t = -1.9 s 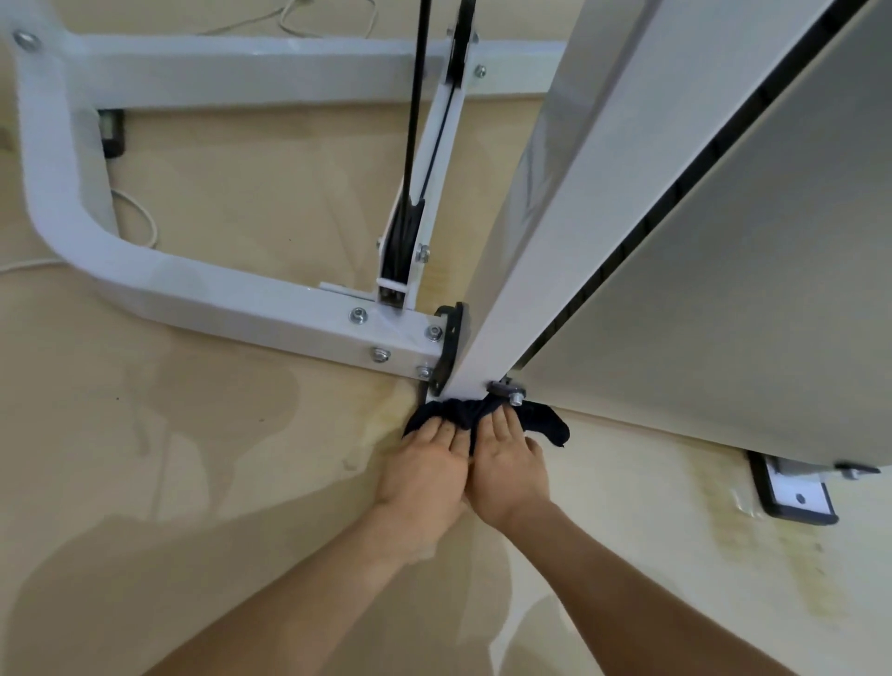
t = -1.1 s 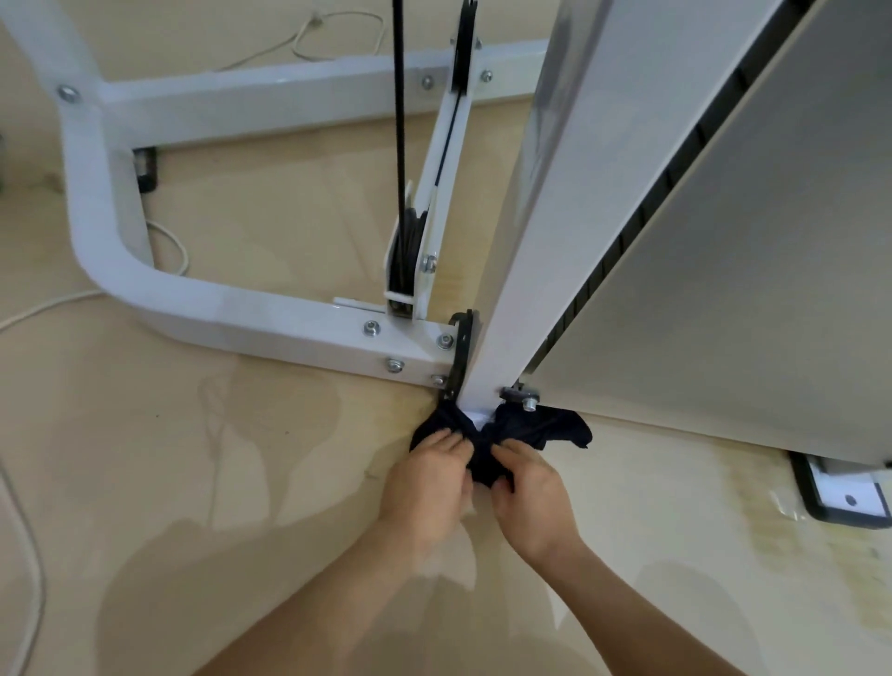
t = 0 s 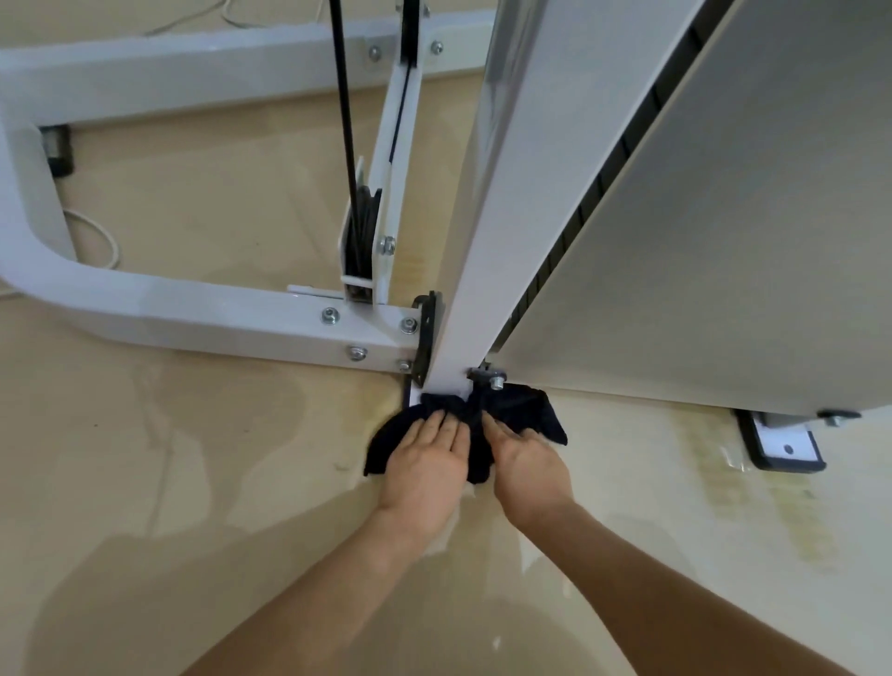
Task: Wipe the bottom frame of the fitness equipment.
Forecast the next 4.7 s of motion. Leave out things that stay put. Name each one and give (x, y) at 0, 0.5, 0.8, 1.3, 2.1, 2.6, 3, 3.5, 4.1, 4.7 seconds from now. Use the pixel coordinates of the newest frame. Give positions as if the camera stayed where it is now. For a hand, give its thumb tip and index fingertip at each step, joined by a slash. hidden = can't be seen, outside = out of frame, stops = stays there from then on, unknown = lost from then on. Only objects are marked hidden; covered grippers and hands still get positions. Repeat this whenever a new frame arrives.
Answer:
black cleaning cloth: (471, 424) (478, 425) (567, 466) outside (802, 458) (821, 449) (824, 465) (818, 474) (803, 484) (814, 525)
left hand: (446, 461)/(454, 446) (412, 439)/(432, 395) (539, 443)/(523, 459) outside (799, 503)/(810, 444) (838, 495)/(838, 435) (811, 498)/(825, 437) (798, 498)/(808, 448) (797, 510)/(778, 460) (805, 502)/(788, 487)
right hand: (508, 453)/(487, 407) (473, 468)/(449, 412) (644, 487)/(646, 506) outside (815, 483)/(816, 433) (789, 382)/(772, 340) (798, 420)/(801, 368) (815, 462)/(789, 434) (772, 509)/(778, 462) (805, 497)/(790, 473)

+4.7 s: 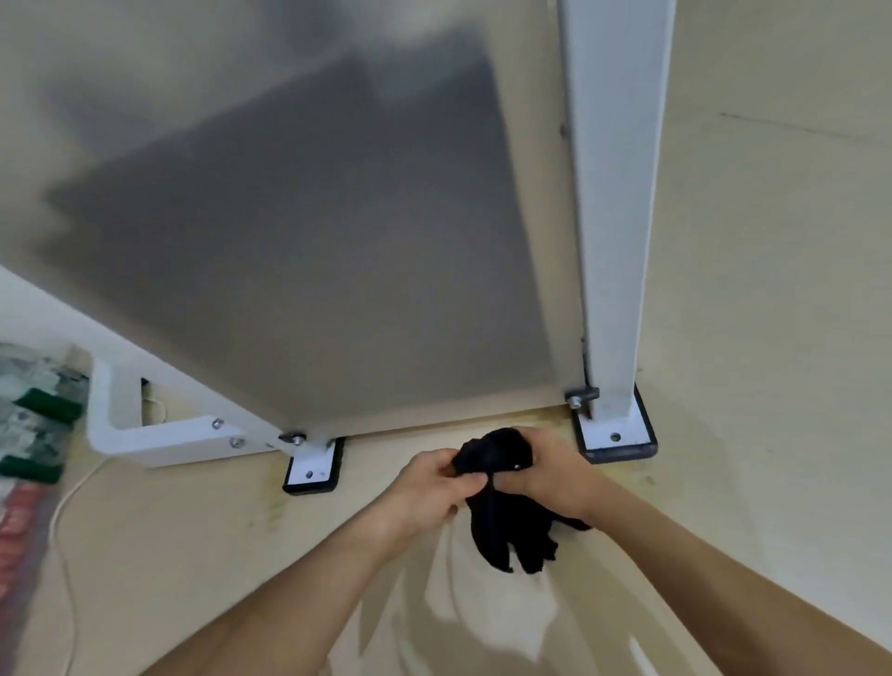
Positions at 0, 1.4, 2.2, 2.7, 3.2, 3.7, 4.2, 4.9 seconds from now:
black cleaning cloth: (509, 502) (193, 453) (204, 455) (197, 437) (188, 438) (222, 445) (222, 444) (190, 460)
left hand: (480, 482)/(487, 472) (176, 429)/(170, 406) (187, 456)/(190, 418) (210, 454)/(200, 407) (204, 435)/(212, 418) (241, 451)/(256, 417) (234, 460)/(244, 418) (165, 479)/(188, 455)
right hand: (490, 478)/(485, 459) (203, 452)/(221, 415) (209, 486)/(228, 448) (189, 483)/(220, 437) (191, 484)/(213, 443) (229, 482)/(233, 431) (229, 471)/(255, 421) (184, 476)/(205, 436)

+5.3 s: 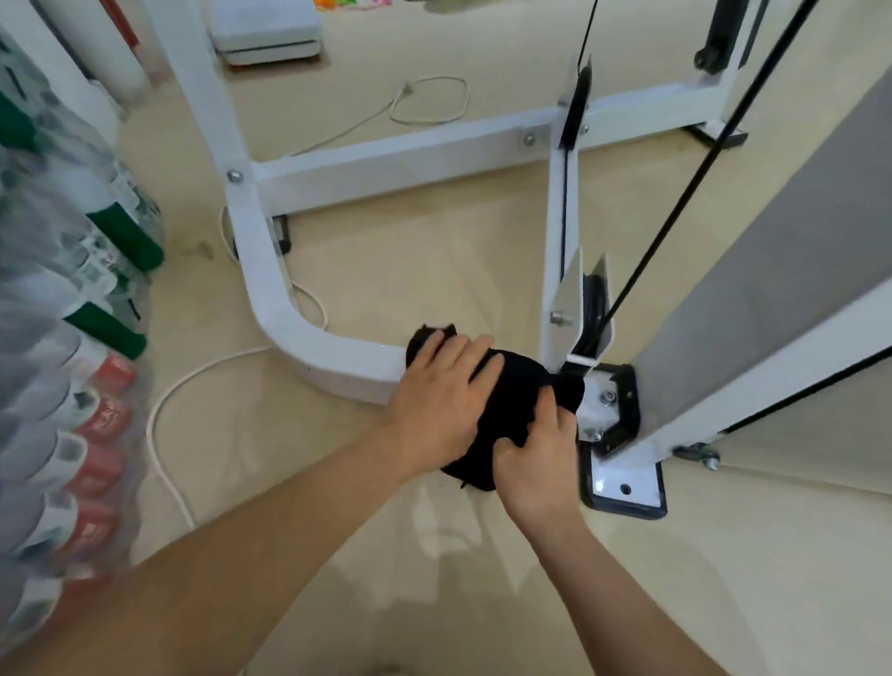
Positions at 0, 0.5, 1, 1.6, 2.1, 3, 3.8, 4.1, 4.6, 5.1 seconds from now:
black cleaning cloth: (495, 401) (432, 393) (330, 354) (490, 389) (505, 394) (429, 382) (366, 365) (429, 377) (541, 343) (568, 304)
left hand: (468, 412)/(489, 347) (426, 410)/(428, 339) (320, 389)/(319, 342) (501, 404)/(513, 341) (524, 462)/(554, 407) (414, 385)/(430, 345) (405, 391)/(397, 336) (477, 391)/(472, 364) (576, 281)/(585, 284) (599, 220)/(607, 233)
right hand: (506, 445)/(534, 382) (438, 448)/(443, 379) (341, 388)/(328, 325) (530, 454)/(527, 400) (552, 399)/(526, 391) (445, 391)/(429, 378) (412, 402)/(425, 339) (516, 417)/(497, 387) (574, 379)/(563, 322) (590, 392)/(577, 309)

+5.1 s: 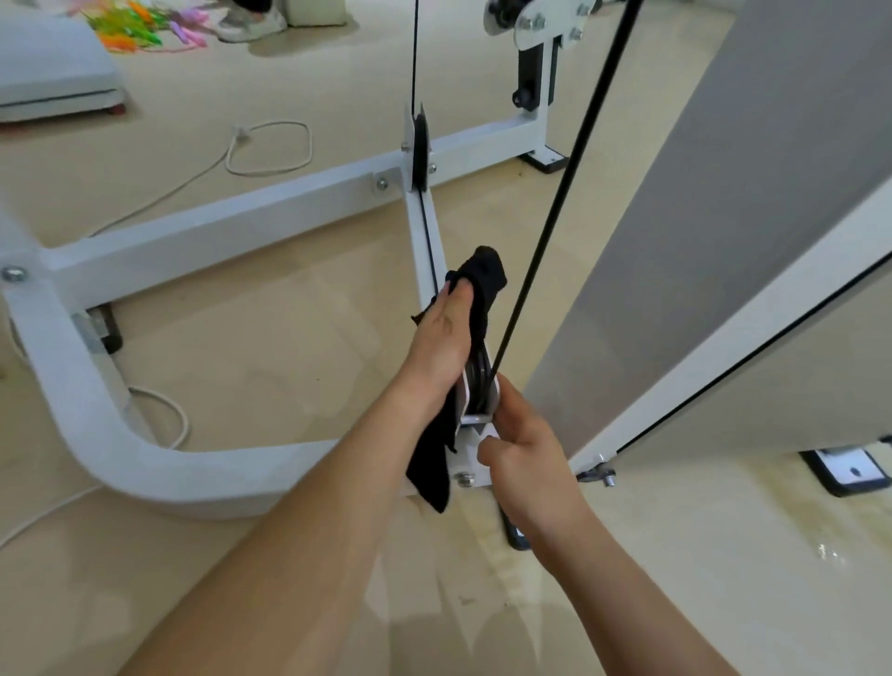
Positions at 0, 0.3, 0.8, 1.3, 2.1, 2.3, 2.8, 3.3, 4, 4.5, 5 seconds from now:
black cleaning cloth: (453, 362) (440, 378) (477, 337) (473, 341) (470, 322) (493, 358) (472, 322) (467, 309) (448, 318) (326, 468) (301, 501)
left hand: (463, 279)/(473, 284) (467, 294)/(478, 321) (544, 269)/(529, 307) (463, 317)/(479, 296) (465, 293)/(482, 277) (491, 306)/(496, 281) (457, 278)/(469, 308) (468, 281)/(481, 316) (352, 272)/(385, 292) (341, 514)/(339, 550) (219, 517)/(242, 497)
right hand: (493, 454)/(462, 371) (482, 455)/(469, 367) (481, 412)/(542, 311) (511, 314)/(467, 333) (502, 290)/(460, 317) (515, 324)/(475, 351) (512, 307)/(461, 330) (501, 281)/(449, 319) (529, 397)/(525, 362) (362, 508)/(333, 447) (310, 524)/(331, 530)

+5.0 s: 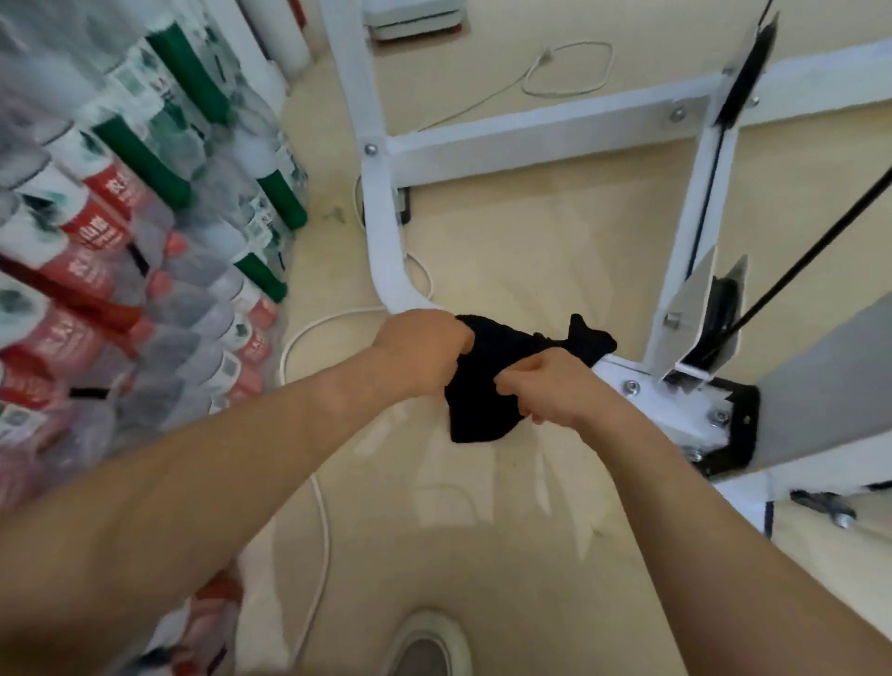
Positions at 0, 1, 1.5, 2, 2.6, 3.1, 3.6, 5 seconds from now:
black cleaning cloth: (499, 369) (395, 308) (391, 240) (383, 193) (391, 245) (399, 200) (394, 279) (595, 371)
left hand: (441, 354)/(457, 350) (373, 308)/(383, 251) (399, 230)/(378, 244) (393, 194)/(358, 189) (409, 254)/(375, 246) (392, 188)/(360, 181) (421, 295)/(379, 273) (618, 411)/(620, 374)
right hand: (502, 385)/(517, 396) (404, 322)/(419, 286) (387, 327)/(417, 263) (380, 308)/(410, 299) (398, 279)/(409, 271) (403, 284)/(417, 308) (428, 286)/(428, 283) (623, 426)/(668, 391)

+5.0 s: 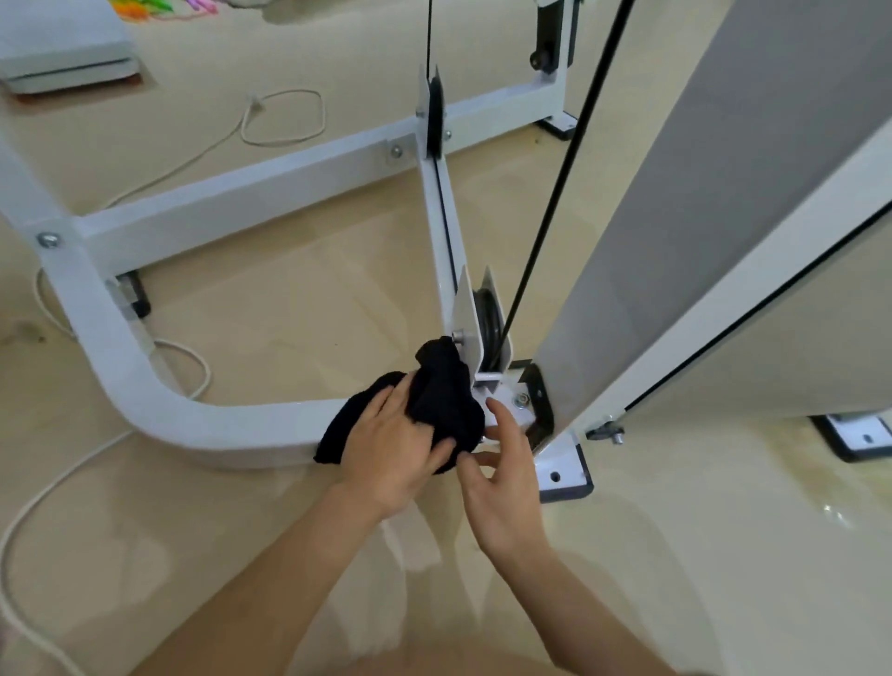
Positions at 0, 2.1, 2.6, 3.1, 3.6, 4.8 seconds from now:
black cleaning cloth: (418, 404) (635, 305) (649, 304) outside outside hidden
left hand: (452, 434)/(440, 396) (631, 236)/(657, 272) (635, 219)/(643, 177) outside unknown
right hand: (460, 447)/(482, 398) (658, 369)/(687, 342) (669, 353)/(680, 354) (884, 168)/(857, 150) unknown

